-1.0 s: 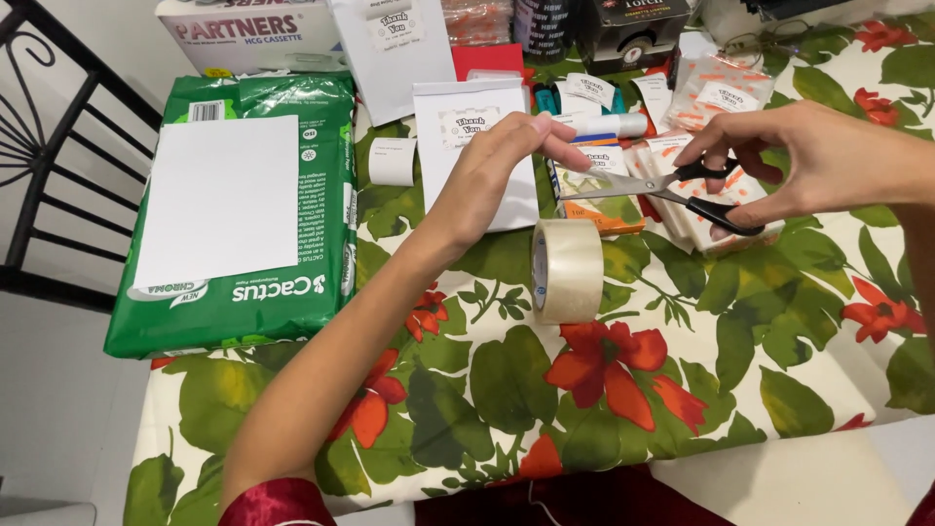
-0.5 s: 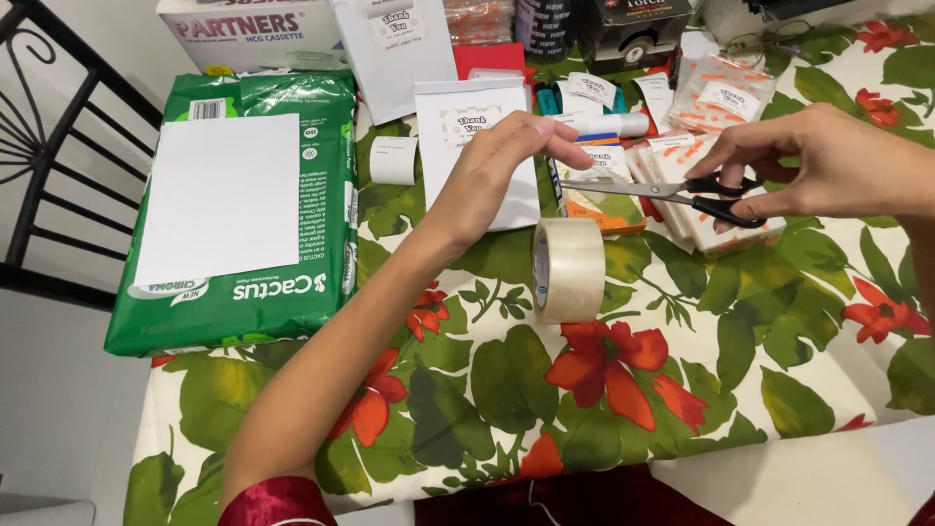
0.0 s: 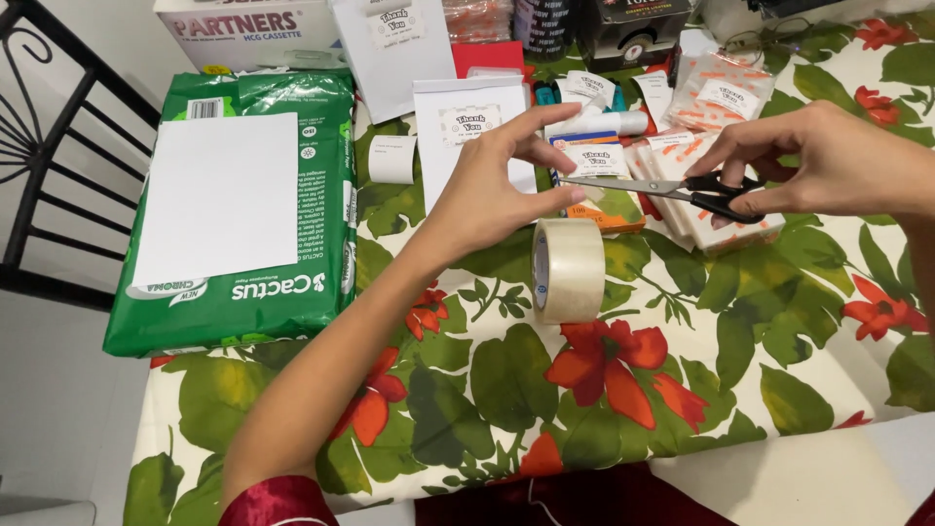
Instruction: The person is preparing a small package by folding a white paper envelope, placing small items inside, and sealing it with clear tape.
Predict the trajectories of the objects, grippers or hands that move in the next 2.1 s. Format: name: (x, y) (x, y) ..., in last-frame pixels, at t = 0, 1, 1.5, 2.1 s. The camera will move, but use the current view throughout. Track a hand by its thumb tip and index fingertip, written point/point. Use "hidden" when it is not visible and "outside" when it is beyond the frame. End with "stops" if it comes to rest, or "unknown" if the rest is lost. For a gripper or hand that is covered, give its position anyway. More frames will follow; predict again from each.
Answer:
black-handled scissors: (671, 188) (653, 198) (659, 199) (666, 202)
left hand: (581, 193)/(579, 111) (577, 170)/(557, 99) (570, 170)/(555, 99) (569, 167)/(547, 90)
right hand: (733, 208)/(699, 184) (729, 228)/(678, 182) (730, 215)/(683, 187) (723, 217)/(696, 199)

